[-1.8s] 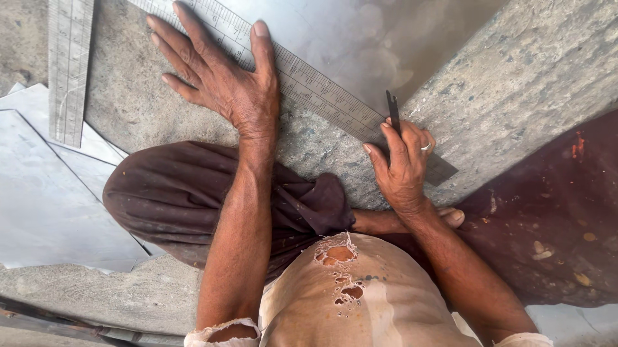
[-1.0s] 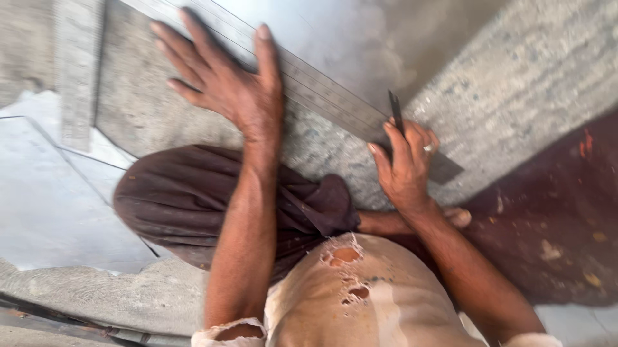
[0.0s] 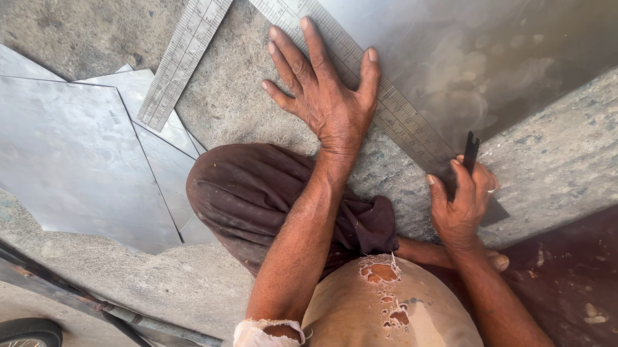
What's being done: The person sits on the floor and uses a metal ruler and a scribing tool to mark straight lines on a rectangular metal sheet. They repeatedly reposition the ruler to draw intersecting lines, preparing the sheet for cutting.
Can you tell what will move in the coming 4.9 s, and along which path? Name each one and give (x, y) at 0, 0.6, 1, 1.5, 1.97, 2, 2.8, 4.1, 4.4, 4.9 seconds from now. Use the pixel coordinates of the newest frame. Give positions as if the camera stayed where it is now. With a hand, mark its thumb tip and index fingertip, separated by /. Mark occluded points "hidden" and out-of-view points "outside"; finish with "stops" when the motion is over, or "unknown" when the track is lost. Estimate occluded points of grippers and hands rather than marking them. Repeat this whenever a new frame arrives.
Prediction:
L-shaped steel ruler: (380, 96) (366, 64) (366, 63) (367, 61) (366, 60) (366, 60) (362, 61) (371, 100) (376, 98) (378, 98)
black notched scribing tool: (470, 154) (478, 155) (481, 156) (482, 157) (481, 156) (481, 156) (481, 156) (463, 153) (467, 153) (469, 154)
left hand: (372, 57)/(305, 25) (377, 56)/(311, 21) (379, 54)/(315, 20) (380, 52)/(316, 19) (379, 53)/(317, 18) (379, 53)/(317, 17) (375, 53)/(314, 18) (356, 54)/(305, 30) (362, 56)/(310, 29) (363, 56)/(309, 28)

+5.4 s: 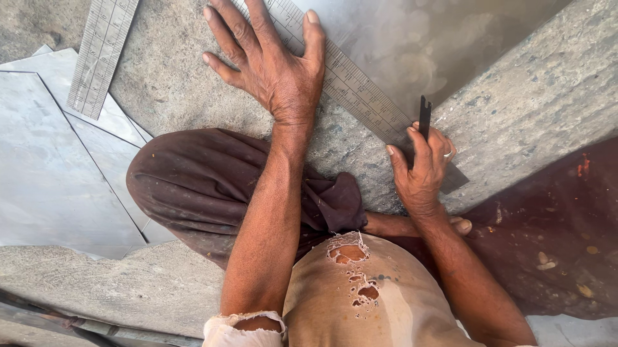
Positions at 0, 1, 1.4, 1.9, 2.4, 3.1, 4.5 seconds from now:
L-shaped steel ruler: (330, 66) (332, 63) (330, 66) (330, 67) (332, 66) (308, 27) (321, 28)
left hand: (311, 21)/outside (313, 22)/outside (312, 20)/outside (313, 21)/outside (316, 13)/outside (317, 16)/outside (323, 12)/outside

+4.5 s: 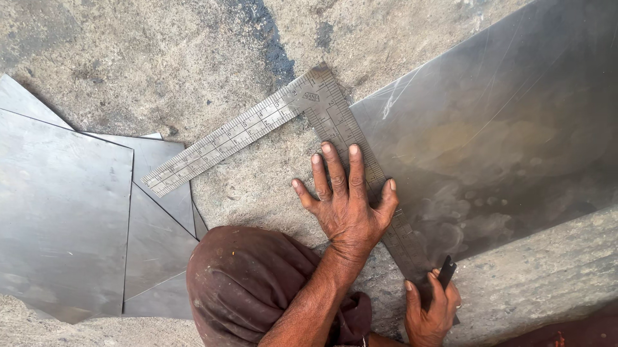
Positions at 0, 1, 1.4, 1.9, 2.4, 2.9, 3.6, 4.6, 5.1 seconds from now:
L-shaped steel ruler: (374, 179) (376, 205) (381, 209) (384, 216) (391, 219) (386, 221) (380, 210) (378, 210) (377, 224)
black notched scribing tool: (445, 273) (441, 266) (455, 277) (430, 164) (367, 121) (406, 196) (445, 271) (459, 285) (466, 293)
left hand: (389, 182)/(352, 148) (388, 229)/(352, 149) (387, 227)/(351, 148) (394, 230)/(357, 149) (392, 224)/(359, 145) (391, 225)/(358, 147) (385, 227)/(351, 149) (383, 226)/(347, 150) (380, 178)/(332, 136)
right hand: (406, 285)/(430, 275) (407, 285)/(429, 275) (435, 296)/(444, 283) (439, 177)/(443, 168) (380, 150)/(381, 115) (370, 148)/(372, 112) (455, 298)/(459, 280) (445, 293)/(439, 272) (450, 311)/(467, 300)

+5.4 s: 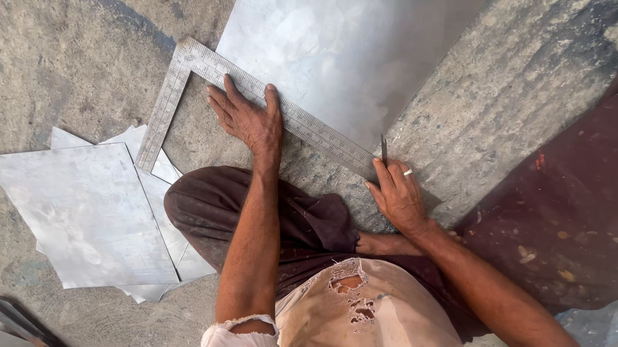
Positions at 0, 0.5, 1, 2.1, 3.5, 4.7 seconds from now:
black notched scribing tool: (384, 152) (382, 151) (381, 152) (373, 156) (369, 152) (376, 149)
left hand: (272, 91)/(225, 80) (269, 91)/(225, 78) (270, 84)/(224, 71) (254, 93)/(214, 85) (244, 94)/(205, 88) (259, 94)/(216, 85)
right hand: (369, 185)/(378, 158) (365, 186)/(372, 157) (364, 185)/(372, 161) (360, 189)/(364, 165) (356, 188)/(363, 163) (360, 185)/(365, 160)

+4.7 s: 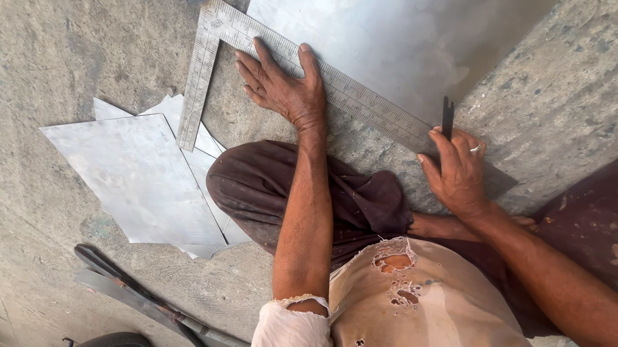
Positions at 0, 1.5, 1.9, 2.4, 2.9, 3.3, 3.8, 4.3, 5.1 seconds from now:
black notched scribing tool: (447, 119) (437, 121) (431, 123) (434, 122) (448, 116) (455, 117) (455, 119) (465, 119) (471, 116)
left hand: (306, 51)/(256, 42) (292, 49)/(248, 40) (288, 49)/(246, 41) (287, 50)/(245, 41) (300, 45)/(255, 40) (309, 44)/(258, 45) (310, 46)/(265, 46) (314, 49)/(267, 50) (318, 49)/(270, 51)

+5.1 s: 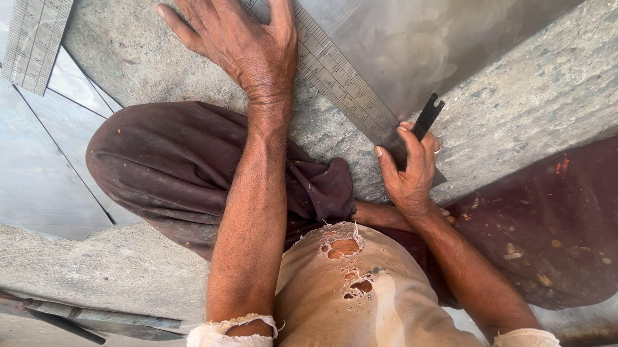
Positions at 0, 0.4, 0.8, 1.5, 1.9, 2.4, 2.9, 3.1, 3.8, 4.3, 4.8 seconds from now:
L-shaped steel ruler: (305, 42) (306, 41) (310, 43) outside outside outside outside outside outside (292, 0) (303, 22)
black notched scribing tool: (426, 118) (421, 116) (422, 115) (423, 115) (428, 114) (431, 115) (432, 114) (432, 114) (431, 113) (422, 105) (418, 105)
left hand: outside outside outside outside outside outside outside outside outside outside (312, 36)/outside

